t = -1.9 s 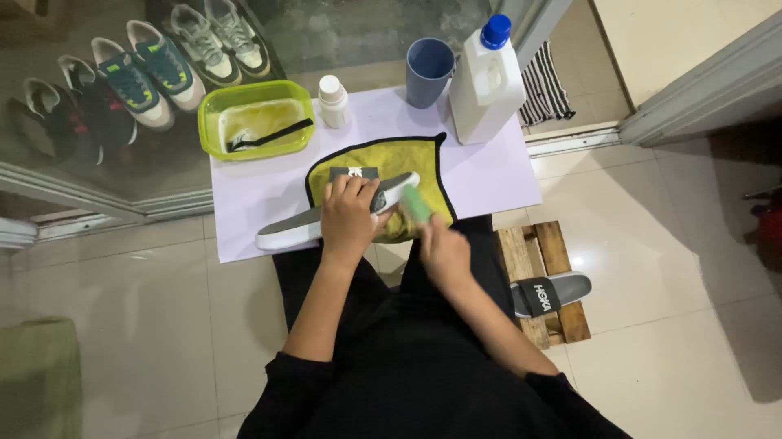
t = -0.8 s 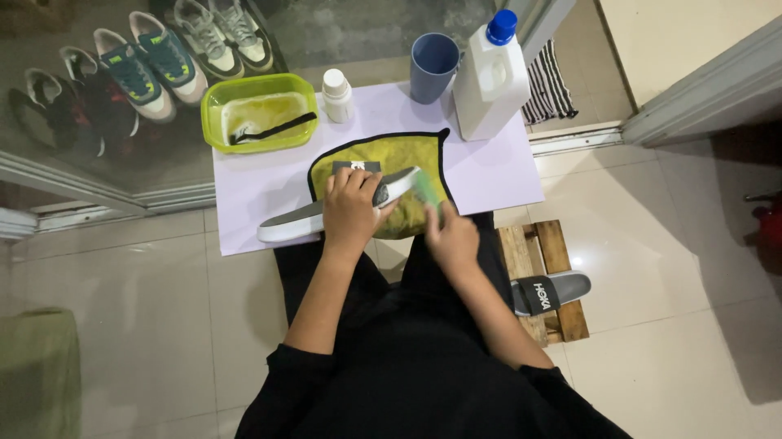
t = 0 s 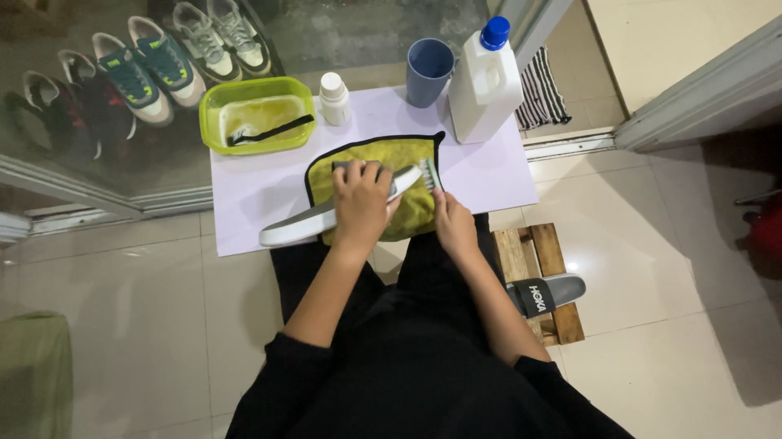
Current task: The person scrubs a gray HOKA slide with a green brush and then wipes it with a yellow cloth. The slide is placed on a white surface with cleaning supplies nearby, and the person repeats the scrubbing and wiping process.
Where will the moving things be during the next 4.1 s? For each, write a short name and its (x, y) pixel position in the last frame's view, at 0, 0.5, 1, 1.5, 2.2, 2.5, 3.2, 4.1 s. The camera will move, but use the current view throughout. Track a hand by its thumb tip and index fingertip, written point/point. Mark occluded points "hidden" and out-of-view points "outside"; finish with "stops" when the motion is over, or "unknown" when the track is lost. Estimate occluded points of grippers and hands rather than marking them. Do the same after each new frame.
gray HOKA slide: (330, 212) (401, 153) (400, 169) (394, 171) (377, 189) (369, 192) stops
green scrub brush: (431, 179) (475, 171) (475, 177) (423, 217) (442, 189) (435, 185) (415, 216) (412, 226)
left hand: (402, 194)/(389, 174) (405, 192)/(396, 179) (422, 199)/(415, 187) (412, 210)/(406, 194) (393, 225)/(385, 208) (393, 228)/(374, 222) (392, 213)/(388, 204) (396, 217)/(390, 207)
right hand: (435, 189)/(433, 202) (475, 190)/(469, 201) (465, 203)/(484, 202) (419, 245)/(443, 239) (437, 219)/(457, 209) (430, 216)/(452, 205) (411, 242)/(435, 242) (407, 254)/(434, 254)

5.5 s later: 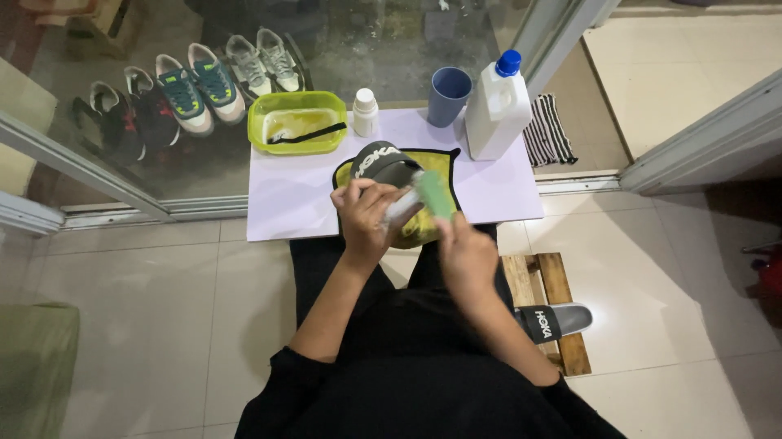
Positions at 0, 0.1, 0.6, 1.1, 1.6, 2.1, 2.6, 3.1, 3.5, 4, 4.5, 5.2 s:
gray HOKA slide: (386, 174) (387, 176) (400, 180) (407, 185) (403, 186) (405, 184) (413, 173) (411, 172) (406, 165) (412, 190) (388, 187) (385, 194)
green scrub brush: (435, 199) (439, 200) (423, 221) (450, 218) (436, 223) (449, 202) (435, 224) (464, 193) (440, 203) (504, 185) (476, 190) (413, 218)
left hand: (416, 199)/(409, 190) (416, 205)/(409, 195) (413, 211)/(413, 208) (417, 221)/(412, 210) (400, 220)/(403, 209) (412, 216)/(407, 208) (420, 206)/(415, 201) (434, 196)/(416, 198) (418, 190)/(408, 195) (413, 229)/(418, 226) (358, 218)/(346, 198) (358, 231)/(328, 203)
right hand: (433, 225)/(450, 226) (434, 225)/(449, 230) (425, 245)/(446, 238) (451, 240)/(457, 251) (442, 242)/(444, 262) (455, 219)/(451, 231) (429, 245)/(449, 249) (456, 215)/(475, 214) (433, 228)/(454, 228) (506, 209)/(496, 227) (480, 209)/(479, 236) (420, 231)/(428, 255)

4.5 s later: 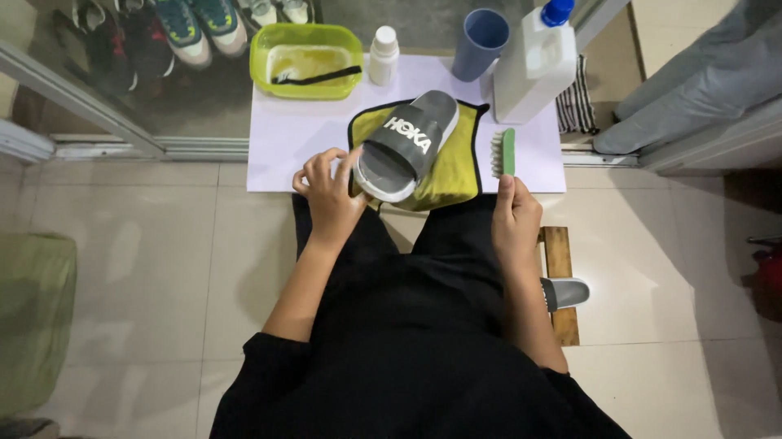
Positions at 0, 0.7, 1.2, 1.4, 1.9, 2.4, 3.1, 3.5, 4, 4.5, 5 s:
gray HOKA slide: (408, 144) (401, 151) (420, 149) (426, 144) (444, 139) (445, 140) (429, 119) (445, 125) (424, 146) stops
green scrub brush: (506, 156) (431, 181) (487, 165) (504, 162) (459, 186) (456, 179) (506, 161) (500, 153) (443, 142) (443, 131) (504, 114)
left hand: (371, 176)/(361, 153) (370, 191)/(338, 156) (367, 165)/(367, 156) (373, 162)/(371, 157) (387, 164)/(388, 157) (393, 167)/(392, 165) (380, 146)/(372, 128) (393, 163)/(385, 140) (393, 169)/(384, 145) (388, 170)/(383, 144) (384, 165)/(382, 146)
right hand: (509, 178)/(501, 207) (437, 196)/(443, 223) (492, 179)/(481, 204) (507, 181)/(492, 196) (458, 207)/(469, 215) (453, 201)/(472, 204) (508, 179)/(496, 197) (502, 174)/(495, 197) (436, 164)/(460, 180) (440, 146)/(459, 163) (496, 124)/(504, 149)

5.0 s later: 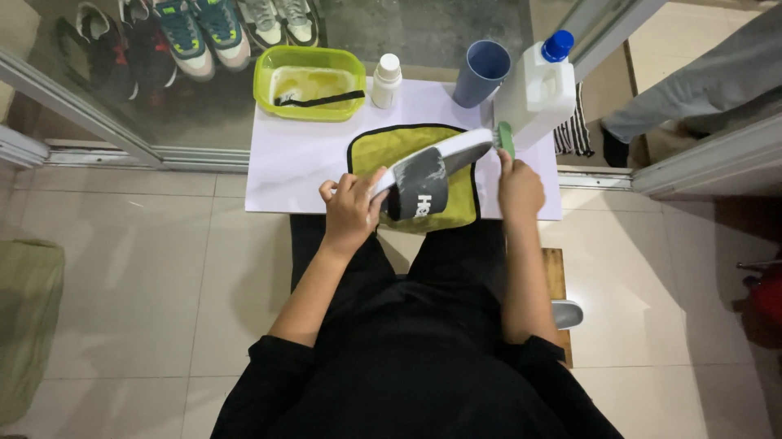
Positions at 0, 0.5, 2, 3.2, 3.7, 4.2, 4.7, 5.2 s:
green scrub brush: (505, 141) (481, 94) (312, 91) stops
yellow cloth with black trim: (391, 151) (391, 151) (411, 209) (415, 192) (416, 201) (418, 214) (416, 214) (407, 206)
left hand: (385, 190)/(383, 171) (379, 167)/(374, 159) (371, 222)/(352, 222) (400, 214)/(381, 165) (389, 201)/(388, 180) (371, 216)/(358, 217) (365, 212)/(361, 184) (376, 199)/(372, 181)
right hand: (497, 152)/(504, 175) (479, 112)/(491, 123) (444, 225)/(456, 218) (432, 206)/(448, 172) (436, 207)/(439, 177) (444, 230)/(448, 218) (431, 232)/(439, 218) (422, 178)/(428, 178)

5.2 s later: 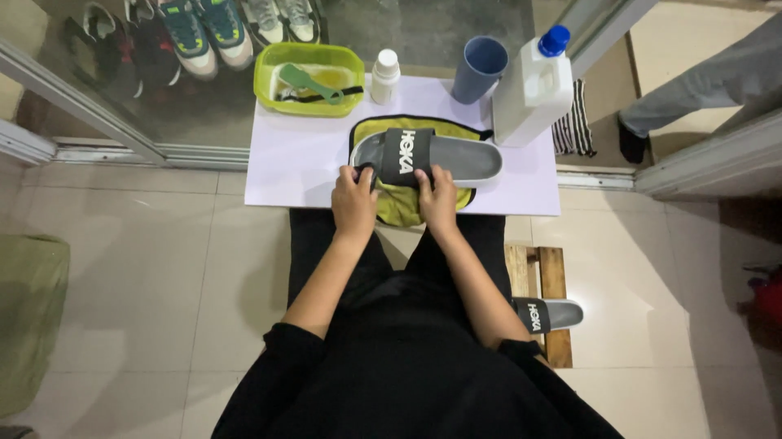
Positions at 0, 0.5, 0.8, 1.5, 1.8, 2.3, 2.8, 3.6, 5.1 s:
yellow cloth with black trim: (401, 198) (399, 200) (396, 202) (407, 204) (406, 204) (407, 207) (402, 203) (434, 203) (433, 193)
left hand: (373, 193)/(368, 174) (360, 189)/(358, 171) (358, 189)/(350, 175) (378, 207)/(374, 177) (371, 192)/(360, 164) (381, 203)/(362, 176) (376, 193)/(376, 185) (405, 187)/(394, 165) (383, 178)/(370, 144)
right hand: (419, 172)/(424, 173) (426, 173)/(431, 182) (428, 175)/(432, 182) (427, 175)/(429, 181) (427, 174)/(430, 180) (426, 174)/(429, 179) (424, 168)/(427, 175) (430, 233)/(438, 220) (448, 210)/(492, 167)

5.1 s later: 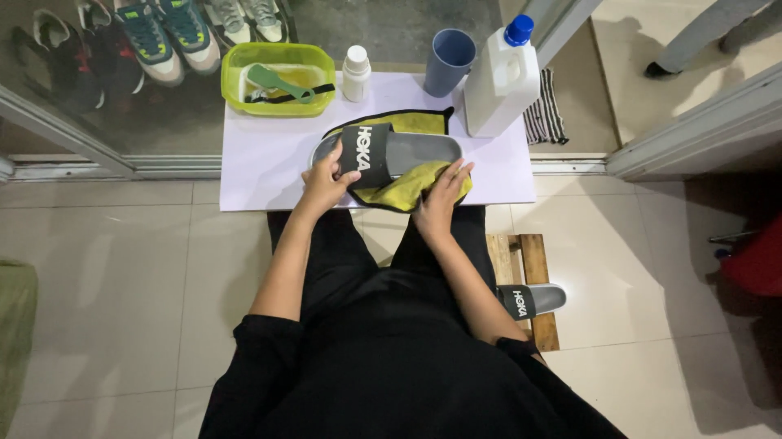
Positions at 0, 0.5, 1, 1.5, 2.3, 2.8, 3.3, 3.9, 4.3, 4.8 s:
gray HOKA slide: (387, 154) (385, 156) (384, 154) (384, 155) (382, 156) (381, 158) (380, 155) (368, 159) (366, 181) (387, 138)
yellow cloth with black trim: (406, 185) (411, 192) (410, 190) (416, 177) (408, 195) (412, 199) (406, 198) (425, 161) (424, 182) (394, 185)
left hand: (356, 175)/(340, 141) (359, 173)/(337, 138) (395, 165)/(337, 122) (392, 174)/(360, 131) (385, 180)/(363, 135) (392, 188)/(361, 137) (386, 167)/(354, 126) (360, 135)/(357, 82) (366, 141)/(426, 122) (401, 112)/(423, 122)
right hand: (422, 201)/(461, 156) (476, 193)/(470, 191) (427, 186)/(462, 162) (400, 196)/(412, 185) (441, 164)/(458, 143) (455, 182)/(459, 177) (431, 194)/(433, 186) (456, 197)/(464, 194) (445, 206)/(440, 189) (432, 197)/(430, 186)

